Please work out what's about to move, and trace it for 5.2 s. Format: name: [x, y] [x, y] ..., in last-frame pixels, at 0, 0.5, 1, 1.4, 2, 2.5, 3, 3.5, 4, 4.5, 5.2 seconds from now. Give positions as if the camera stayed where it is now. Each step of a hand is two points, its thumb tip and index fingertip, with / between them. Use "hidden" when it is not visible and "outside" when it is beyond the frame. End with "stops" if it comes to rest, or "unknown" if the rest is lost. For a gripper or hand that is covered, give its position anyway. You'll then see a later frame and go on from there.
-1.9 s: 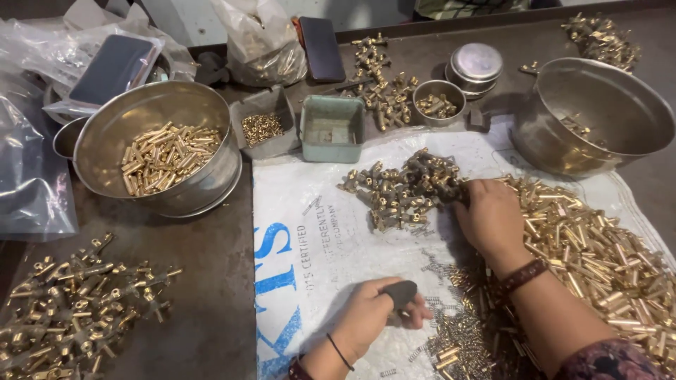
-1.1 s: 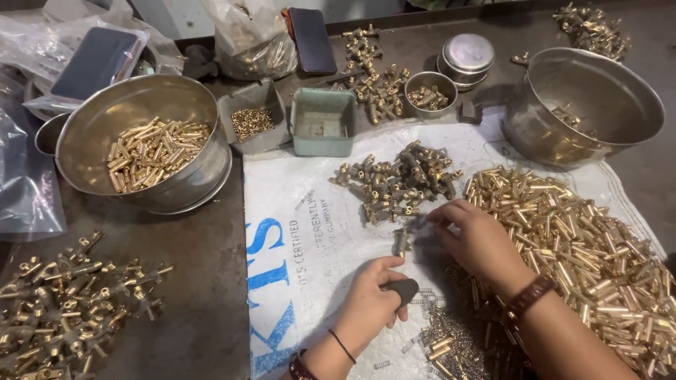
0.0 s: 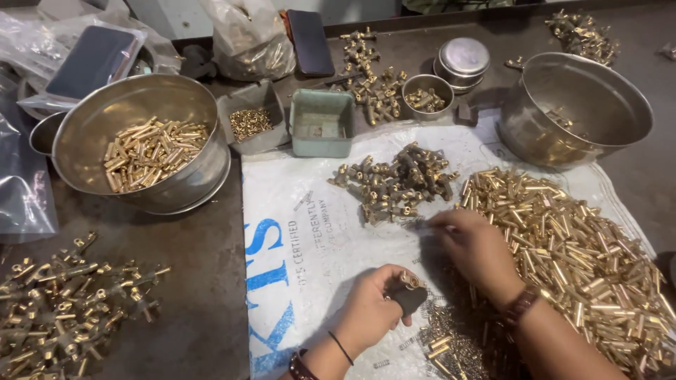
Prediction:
handful of brass fittings: [407, 281] [405, 286] [411, 289] [405, 282] [403, 284] [400, 293] [396, 311] [394, 305] [390, 299] [388, 299] [388, 310]
left hand: [417, 296]/[418, 285] [415, 301]/[413, 285] [408, 308]/[412, 281] [406, 304]/[420, 276] [414, 299]/[419, 288] [404, 314]/[420, 298] [405, 282]/[413, 300] [399, 273]/[409, 300] [389, 263]/[402, 298] [383, 260]/[401, 285] [399, 275]/[400, 305]
right hand: [436, 235]/[433, 223] [434, 232]/[436, 230] [430, 294]/[428, 282] [451, 245]/[447, 226] [439, 249]/[431, 227] [421, 286]/[413, 271] [470, 283]/[453, 271] [447, 257]/[441, 253] [449, 271]/[454, 257] [405, 291]/[406, 280] [412, 219]/[417, 208]

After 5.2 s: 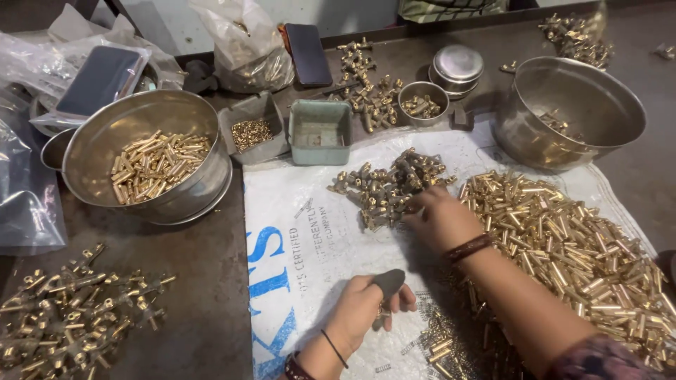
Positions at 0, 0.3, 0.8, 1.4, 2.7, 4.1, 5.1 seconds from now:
handful of brass fittings: [384, 309] [381, 310] [392, 279] [390, 277] [393, 286] [394, 322] [384, 320]
left hand: [395, 274]/[397, 304] [394, 279]/[404, 273] [409, 288]/[415, 290] [402, 290]/[406, 269] [409, 295]/[412, 298] [400, 282]/[410, 310] [388, 280]/[402, 302]
right hand: [407, 219]/[412, 208] [417, 226]/[413, 226] [412, 232]/[411, 229] [425, 250]/[423, 237] [423, 257]/[422, 248] [478, 265]/[471, 256] [411, 310]/[407, 299]

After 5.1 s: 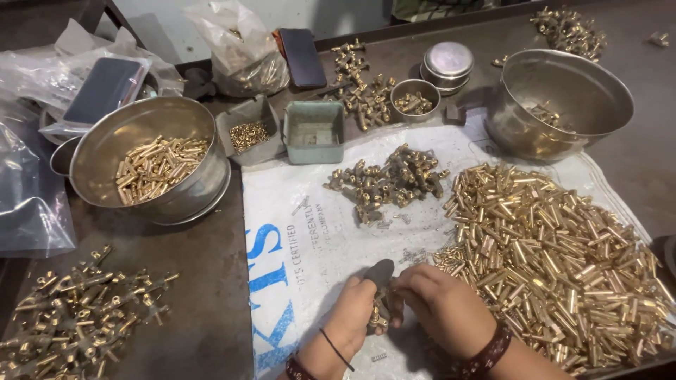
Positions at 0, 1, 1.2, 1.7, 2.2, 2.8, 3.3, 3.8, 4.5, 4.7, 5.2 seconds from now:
handful of brass fittings: [380, 309] [382, 297] [376, 292] [375, 271] [374, 274] [384, 283] [391, 284] [387, 290] [378, 292] [375, 290] [382, 279]
left hand: [383, 271]/[397, 291] [392, 274]/[403, 285] [386, 276]/[402, 279] [382, 270]/[390, 252] [384, 276]/[388, 254] [391, 282]/[402, 265] [405, 295]/[409, 284] [404, 305]/[406, 288] [388, 286]/[399, 276] [386, 281]/[395, 276] [398, 287]/[402, 284]
right hand: [404, 297]/[400, 287] [433, 187]/[434, 167] [442, 195]/[444, 179] [413, 242]/[402, 226] [428, 253]/[430, 241] [431, 252]/[434, 242] [428, 270]/[417, 257] [417, 290]/[407, 274] [461, 212]/[448, 204] [461, 214]/[452, 206] [415, 259]/[410, 250]

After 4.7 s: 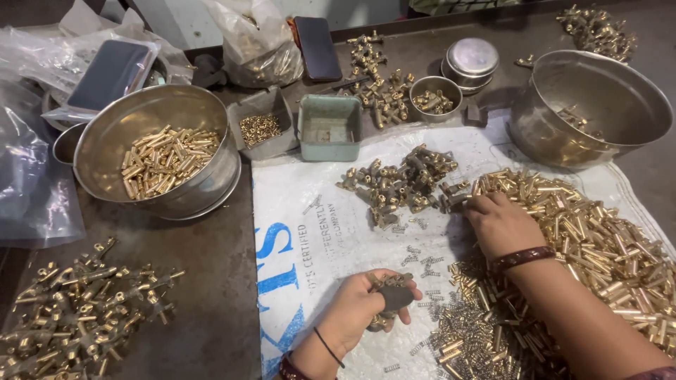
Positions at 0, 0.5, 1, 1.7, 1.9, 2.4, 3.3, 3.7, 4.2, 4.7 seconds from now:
handful of brass fittings: [388, 300] [396, 289] [400, 294] [392, 322] [387, 324] [380, 299] [377, 300] [379, 303] [380, 306] [382, 309]
brass fitting with dark flange: hidden hidden hidden hidden hidden hidden hidden hidden [392, 275] [367, 142]
left hand: [400, 292]/[409, 285] [413, 298]/[415, 294] [410, 312]/[415, 302] [404, 290]/[428, 294] [403, 295]/[423, 296] [379, 257]/[396, 284] [369, 259]/[389, 277] [377, 258]/[389, 277] [380, 260]/[399, 279] [390, 268]/[404, 274]
right hand: [478, 223]/[468, 214] [429, 269]/[424, 259] [426, 279]/[425, 272] [416, 302]/[412, 279] [414, 310]/[412, 274] [459, 270]/[454, 254] [400, 281]/[398, 273] [397, 287]/[401, 277] [404, 272]/[403, 262] [378, 140]/[380, 142]

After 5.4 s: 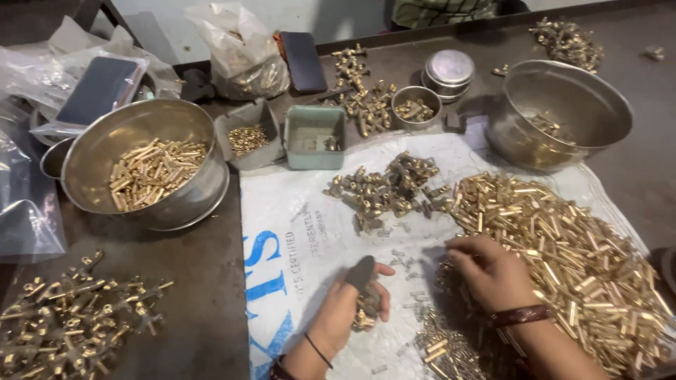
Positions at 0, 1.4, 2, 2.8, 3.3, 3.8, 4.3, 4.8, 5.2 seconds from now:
handful of brass fittings: [365, 307] [379, 303] [385, 308] [390, 298] [391, 310] [388, 318] [382, 311] [393, 292] [392, 297]
left hand: [368, 263]/[389, 274] [386, 321]/[397, 299] [395, 331]/[409, 310] [392, 322]/[406, 305] [394, 330]/[403, 325] [388, 305]/[398, 326] [375, 279]/[393, 320] [383, 265]/[404, 290] [386, 266]/[400, 288]
right hand: [460, 252]/[457, 240] [422, 267]/[417, 254] [403, 313]/[402, 300] [418, 294]/[407, 284] [405, 305]/[401, 301] [439, 271]/[437, 262] [444, 269]/[434, 258] [417, 291]/[413, 278] [405, 301]/[408, 288]

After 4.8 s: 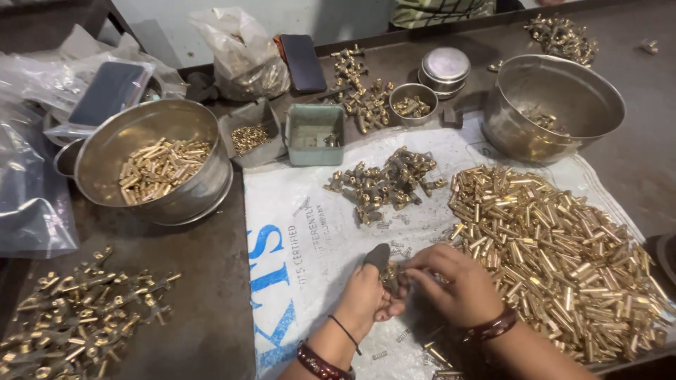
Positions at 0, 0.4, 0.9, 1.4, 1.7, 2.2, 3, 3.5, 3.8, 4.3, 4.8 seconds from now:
handful of brass fittings: [390, 279] [389, 283] [389, 283] [389, 283] [387, 272] [389, 289] [393, 296] [396, 291] [397, 291] [377, 270] [381, 271]
left hand: [380, 252]/[401, 277] [383, 254]/[397, 275] [390, 265]/[400, 284] [397, 267]/[405, 253] [402, 282]/[405, 263] [389, 265]/[402, 270] [403, 313]/[411, 297] [406, 308]/[419, 294] [409, 303]/[418, 294] [387, 286]/[400, 274] [385, 286]/[399, 269]
right hand: [413, 276]/[409, 264] [400, 286]/[403, 273] [427, 223]/[426, 217] [432, 226]/[425, 219] [404, 220]/[411, 215] [438, 264]/[431, 245] [408, 295]/[407, 285] [460, 234]/[450, 227] [451, 238]/[456, 232] [418, 296]/[413, 286] [418, 277]/[412, 266]

